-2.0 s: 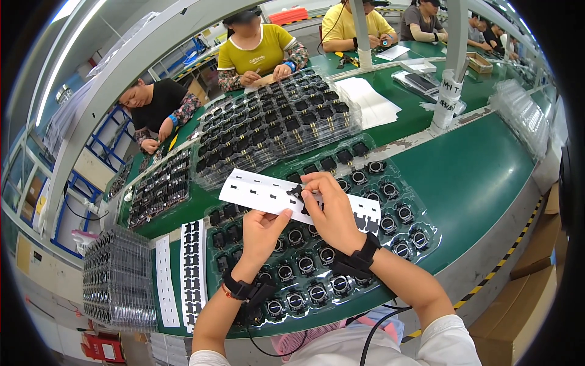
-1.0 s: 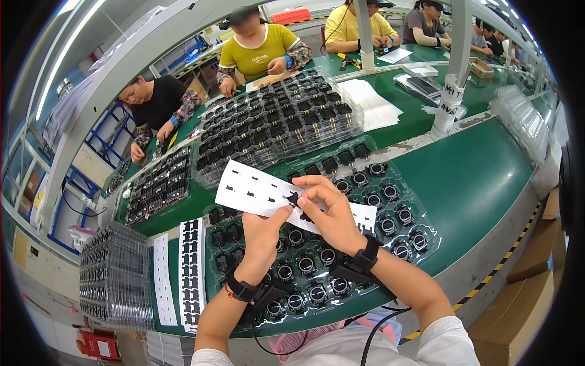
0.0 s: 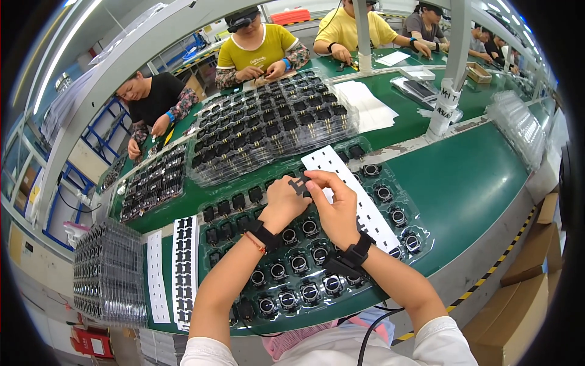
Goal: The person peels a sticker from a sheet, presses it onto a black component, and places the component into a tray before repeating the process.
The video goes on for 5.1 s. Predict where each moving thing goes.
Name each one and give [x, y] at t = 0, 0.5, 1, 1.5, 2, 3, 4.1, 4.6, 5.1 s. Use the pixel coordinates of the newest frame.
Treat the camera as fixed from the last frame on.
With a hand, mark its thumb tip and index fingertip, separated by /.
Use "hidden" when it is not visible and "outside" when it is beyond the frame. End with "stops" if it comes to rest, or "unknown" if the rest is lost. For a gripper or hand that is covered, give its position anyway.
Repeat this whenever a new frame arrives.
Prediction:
partly used white sticker sheet: [352, 197] [352, 197] [352, 197] [352, 197] [352, 197] [352, 197] [298, 203] [296, 202] [287, 183]
clear tray of black components: [307, 238] [307, 238] [307, 238] [307, 238] [307, 238] [291, 233] [273, 236] stops
black die-cut sticker: [299, 186] [290, 189] [288, 196] [288, 204] [288, 194] hidden hidden hidden hidden
small black component: hidden [287, 192] [286, 198] [287, 207] [287, 196] hidden hidden hidden hidden
black die-cut sticker: hidden hidden hidden hidden [325, 204] [325, 204] [292, 204] [289, 201] [285, 186]
left hand: [308, 199]/[298, 190] [291, 205]/[284, 180] [289, 211]/[281, 187] [292, 216]/[287, 195] [290, 202]/[289, 191] [269, 200]/[269, 196] [285, 197]/[283, 213] [287, 202]/[274, 197] [287, 190]/[289, 187]
right hand: [310, 186]/[310, 174] [304, 193]/[306, 185] [301, 199]/[302, 191] [298, 203]/[307, 193] [411, 200]/[423, 190] [374, 221]/[392, 211] [320, 198]/[326, 184] [320, 202]/[320, 188] [297, 198]/[301, 189]

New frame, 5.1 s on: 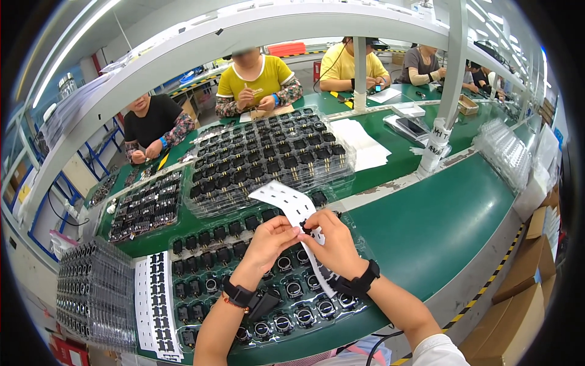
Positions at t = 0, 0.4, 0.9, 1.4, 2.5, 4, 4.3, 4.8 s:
partly used white sticker sheet: [304, 224] [298, 208] [297, 205] [298, 215] [326, 242] stops
black die-cut sticker: [304, 227] [305, 225] [307, 221] [317, 220] [314, 220] [315, 228] [314, 230] [317, 234]
small black component: hidden hidden hidden hidden [294, 220] [302, 230] [301, 232] [304, 235]
left hand: [296, 229]/[296, 225] [299, 227]/[301, 222] [298, 225]/[302, 216] [293, 226]/[296, 219] [296, 234]/[289, 214] [301, 240]/[297, 223] [301, 242]/[297, 226] [309, 244]/[303, 232]
right hand: [306, 236]/[310, 228] [307, 233]/[313, 228] [312, 229]/[314, 225] [324, 218]/[325, 217] [322, 221]/[323, 216] [315, 234]/[316, 229] [314, 234]/[315, 230] [314, 233]/[320, 229]

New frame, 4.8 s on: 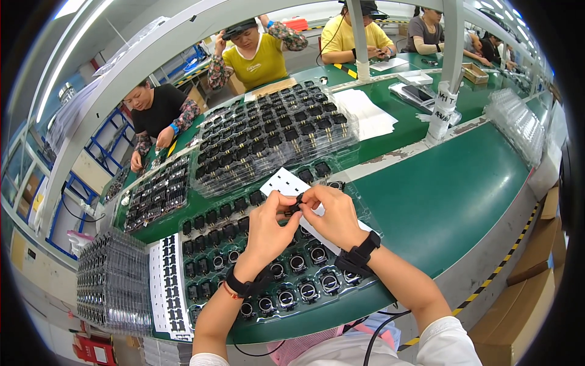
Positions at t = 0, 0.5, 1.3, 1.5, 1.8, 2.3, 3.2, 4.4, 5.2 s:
partly used white sticker sheet: [316, 212] [320, 212] [325, 195] [317, 203] [304, 215] [294, 177] [288, 169] [282, 179] [281, 184]
black die-cut sticker: [295, 203] [282, 205] [278, 204] hidden hidden hidden hidden hidden hidden
small black component: [292, 207] [281, 208] [278, 207] [279, 211] hidden hidden hidden hidden hidden
black die-cut sticker: hidden hidden hidden hidden [311, 227] [302, 200] [304, 191] [306, 189] [300, 194]
left hand: [298, 216]/[292, 203] [286, 206]/[281, 193] [278, 205]/[271, 198] [278, 208]/[271, 203] [285, 209]/[278, 208] [288, 202]/[290, 200] [293, 197]/[295, 185] [286, 201]/[287, 190] [295, 204]/[284, 188]
right hand: [303, 204]/[309, 199] [306, 214]/[317, 202] [325, 213]/[318, 196] [325, 211]/[317, 195] [327, 211]/[315, 194] [326, 192]/[320, 180] [307, 203]/[313, 196] [311, 194]/[315, 193] [303, 203]/[304, 200]

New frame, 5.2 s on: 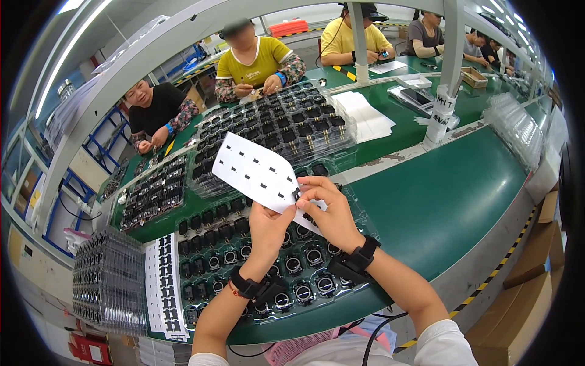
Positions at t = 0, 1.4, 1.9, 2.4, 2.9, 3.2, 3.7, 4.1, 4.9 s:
partly used white sticker sheet: [279, 185] [307, 185] [329, 220] [329, 220] [329, 220] [329, 220] [329, 220] [329, 220] [323, 222]
black die-cut sticker: [297, 195] [327, 171] [307, 186] [306, 182] [309, 181] [299, 191] [296, 196] [299, 209] [289, 195]
small black component: hidden hidden hidden hidden [300, 193] [294, 196] [292, 199] [297, 212] [289, 198]
left hand: [292, 205]/[281, 188] [301, 199]/[298, 184] [295, 190]/[293, 190] [301, 191]/[291, 190] [302, 205]/[294, 189] [299, 210]/[291, 189] [296, 213]/[289, 190] [299, 219]/[294, 203] [294, 197]/[285, 190]
right hand: [301, 204]/[301, 201] [329, 181]/[328, 180] [320, 186]/[318, 177] [316, 188]/[320, 185] [316, 188]/[321, 185] [312, 191]/[316, 190] [303, 201]/[305, 199] [305, 207]/[316, 207] [333, 208]/[327, 193]

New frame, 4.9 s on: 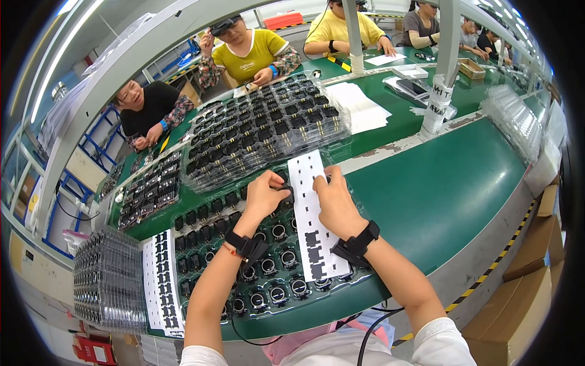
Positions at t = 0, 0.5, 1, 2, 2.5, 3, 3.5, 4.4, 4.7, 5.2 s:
partly used white sticker sheet: [316, 217] [295, 167] [276, 147] [274, 171] [279, 172] [298, 155] stops
black die-cut sticker: [312, 239] [305, 207] [296, 188] [295, 179] [307, 171] [311, 164] [316, 166] [300, 180] [299, 184] [290, 189]
small black component: hidden hidden hidden hidden hidden hidden [305, 177] [297, 183] [297, 186] [290, 191]
left hand: [287, 191]/[278, 184] [286, 189]/[281, 183] [284, 188]/[287, 184] [284, 188]/[285, 179] [283, 185]/[284, 176] [310, 186]/[306, 176] [313, 186]/[308, 174] [300, 196]/[299, 173] [301, 199]/[300, 176] [293, 193]/[290, 181]
right hand: [327, 202]/[320, 186] [326, 173]/[322, 160] [313, 183]/[311, 175] [301, 190]/[303, 185] [316, 172]/[316, 167] [321, 170]/[321, 160] [323, 168]/[324, 160] [310, 183]/[312, 181] [310, 185]/[313, 181] [308, 190]/[318, 173]

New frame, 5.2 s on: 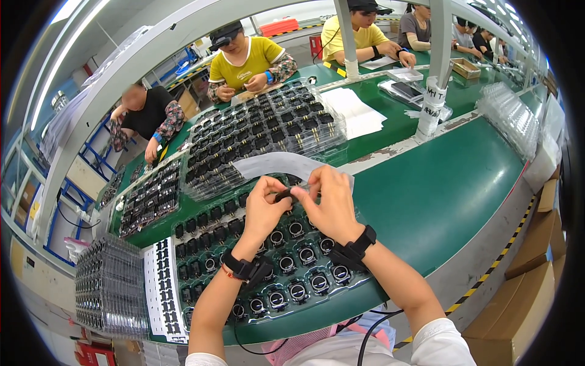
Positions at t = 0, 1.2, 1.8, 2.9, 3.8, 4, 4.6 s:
partly used white sticker sheet: [292, 164] [286, 166] [284, 165] [278, 167] [272, 175] [273, 176] [275, 164]
black die-cut sticker: hidden [296, 175] [298, 183] [302, 180] [294, 180] [294, 182] [330, 155]
left hand: [288, 198]/[285, 186] [298, 183]/[305, 175] [289, 189]/[291, 182] [294, 190]/[294, 186] [293, 189]/[285, 175] [294, 191]/[284, 176] [298, 176]/[298, 167]
right hand: [302, 195]/[312, 179] [309, 186]/[309, 172] [302, 191]/[306, 182] [312, 180]/[314, 179] [302, 186]/[304, 186] [303, 186]/[303, 187] [331, 162]/[330, 161]

